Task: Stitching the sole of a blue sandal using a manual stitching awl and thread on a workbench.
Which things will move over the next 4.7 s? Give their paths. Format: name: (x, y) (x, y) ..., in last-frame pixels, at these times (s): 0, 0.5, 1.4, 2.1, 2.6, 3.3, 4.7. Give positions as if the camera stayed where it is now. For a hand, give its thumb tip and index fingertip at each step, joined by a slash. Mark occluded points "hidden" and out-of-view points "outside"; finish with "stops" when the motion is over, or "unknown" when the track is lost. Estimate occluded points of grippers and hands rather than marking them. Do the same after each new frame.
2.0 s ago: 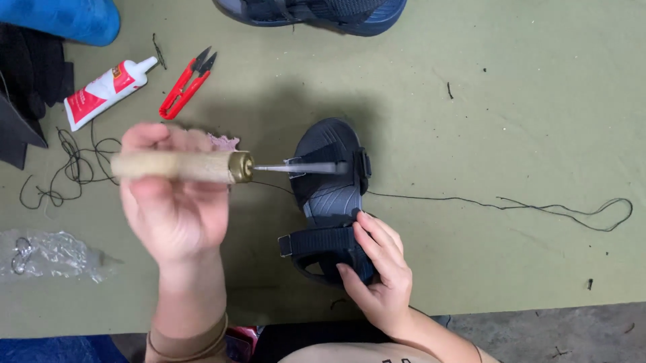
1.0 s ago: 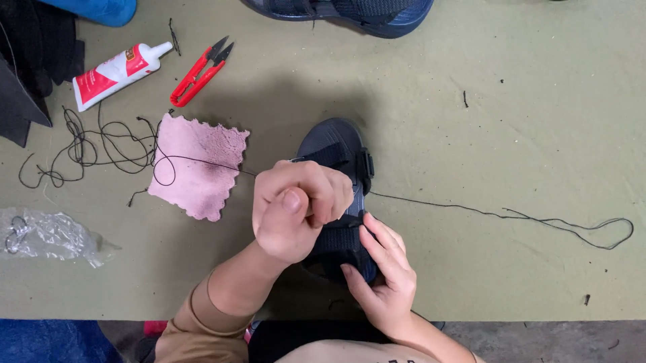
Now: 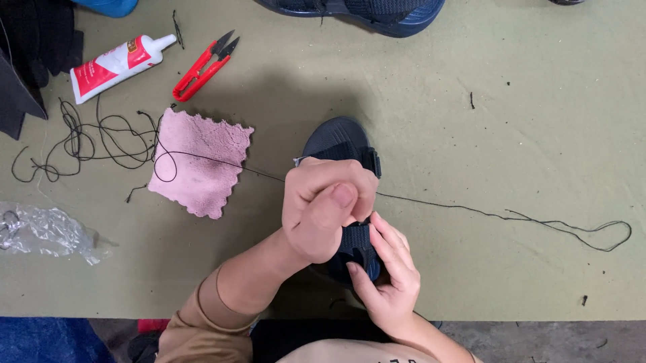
blue sandal: (348, 234) (348, 234) (348, 234) (348, 234) (348, 234) (348, 234) (308, 229)
left hand: (352, 184)/(355, 219) (382, 198)/(374, 230) (391, 204)/(419, 206) (385, 245)/(421, 239) (599, 233)/(632, 213) (426, 196)/(440, 197) (320, 273)/(388, 251)
right hand: (352, 262)/(370, 229) (386, 267)/(376, 231) (310, 266)/(275, 199) (382, 224)/(354, 222) (399, 190)/(371, 187) (386, 188)/(366, 179) (328, 253)/(336, 227)

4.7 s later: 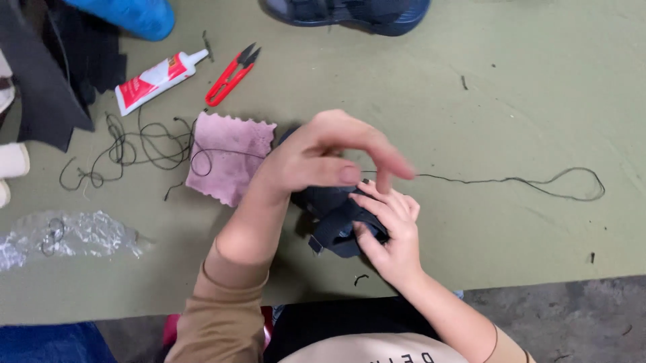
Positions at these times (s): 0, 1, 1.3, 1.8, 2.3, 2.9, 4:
blue sandal: (331, 202) (327, 199) (329, 197) (338, 195) (345, 204) (348, 202) (351, 203)
wooden-handled stitching awl: hidden (307, 177) (318, 183) (336, 185) (360, 255) (365, 247) (386, 257)
left hand: (359, 183)/(408, 178) (286, 137)/(330, 126) (309, 190)/(280, 143) (277, 182)/(279, 147) (265, 197)/(273, 171) (272, 193)/(276, 175) (273, 193)/(276, 175)
right hand: (350, 223)/(355, 197) (372, 224)/(352, 207) (361, 239)/(356, 210) (348, 249)/(366, 212) (355, 258)/(376, 233) (357, 258)/(373, 238) (365, 263)/(378, 252)

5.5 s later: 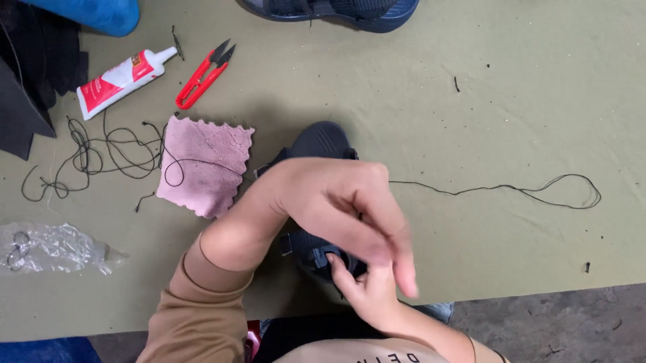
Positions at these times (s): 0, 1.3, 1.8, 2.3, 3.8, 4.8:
blue sandal: (323, 149) (323, 269) (323, 269) (323, 269) (363, 240) (365, 236)
left hand: (393, 258)/(408, 282) (367, 256)/(335, 177) (385, 234)/(381, 255) (336, 224)/(324, 246) (285, 247)/(294, 237) (282, 248)/(282, 223)
right hand: (334, 257)/(355, 228) (428, 311)/(335, 176) (352, 193)/(297, 170) (340, 167)/(308, 190) (371, 231)/(336, 178) (365, 232)/(337, 179)

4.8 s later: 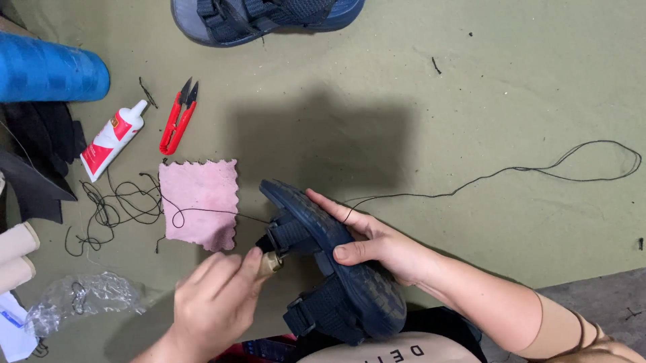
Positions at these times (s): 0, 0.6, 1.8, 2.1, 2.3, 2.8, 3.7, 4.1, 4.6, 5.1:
blue sandal: (331, 260) (331, 266) (258, 319) (262, 321) (271, 324) (319, 297) (364, 281) (367, 295) (380, 287) (376, 326)
wooden-handled stitching awl: (265, 266) (262, 275) hidden hidden (283, 194) (300, 238) (314, 254) (328, 268) (315, 249) (320, 280)
left hand: (264, 275)/(259, 252) (275, 281)/(266, 267) (293, 195)/(302, 177) (295, 197)/(300, 175) (301, 207)/(293, 184) (287, 247)/(309, 234) (331, 263)/(309, 260) (332, 269)/(314, 268) (319, 276)/(310, 235) (316, 281)/(321, 284)
right hand: (333, 254)/(309, 195) (333, 257)/(309, 196) (294, 298)/(320, 182) (296, 298)/(325, 181) (300, 300)/(337, 179) (342, 289)/(370, 173) (371, 267)/(367, 179) (369, 274)/(360, 185) (401, 287)/(394, 164) (412, 315)/(367, 193)

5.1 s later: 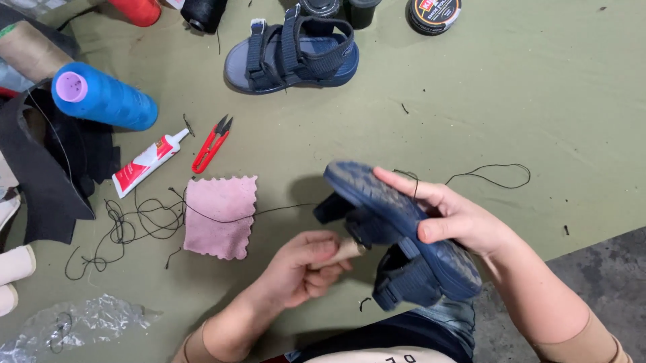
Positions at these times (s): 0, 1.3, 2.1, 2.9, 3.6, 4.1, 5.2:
blue sandal: (399, 232) (349, 183) stops
wooden-handled stitching awl: (339, 253) (302, 198) stops
long black thread: (459, 174) (459, 174) (459, 174) (356, 169) (415, 157) (431, 122) (344, 175)
left hand: (338, 249)/(338, 261) (312, 206)/(312, 192) stops
right hand: (420, 232)/(375, 174) (397, 160)/(393, 163) (380, 165)/(373, 145) (359, 176)/(355, 157) (456, 158)/(447, 159) (541, 53)/(537, 61) (363, 174)/(360, 152)

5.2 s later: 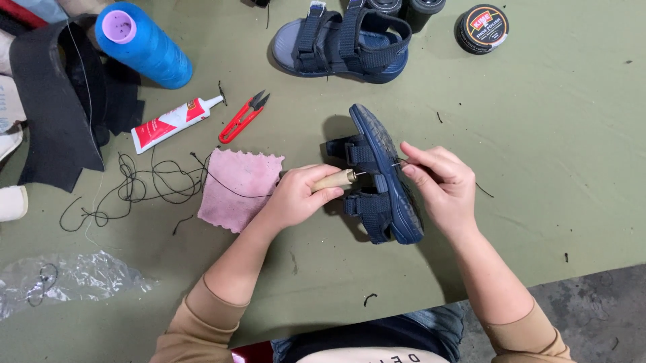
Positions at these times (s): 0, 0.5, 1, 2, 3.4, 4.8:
wooden-handled stitching awl: (335, 179) (335, 180) (336, 179) (363, 210) (362, 203) (361, 222)
long black thread: (406, 162) (405, 166) (406, 166) (475, 186) stops
left hand: (341, 190)/(344, 179) (340, 190)/(345, 179) (341, 189)/(345, 178) (371, 219)/(371, 211) (368, 208)/(361, 197) (359, 205)/(372, 210)
right hand: (404, 168)/(407, 146) (401, 174)/(406, 146) (410, 175)/(414, 149) (393, 179)/(403, 161) (393, 168)/(402, 165) (394, 164)/(401, 158)

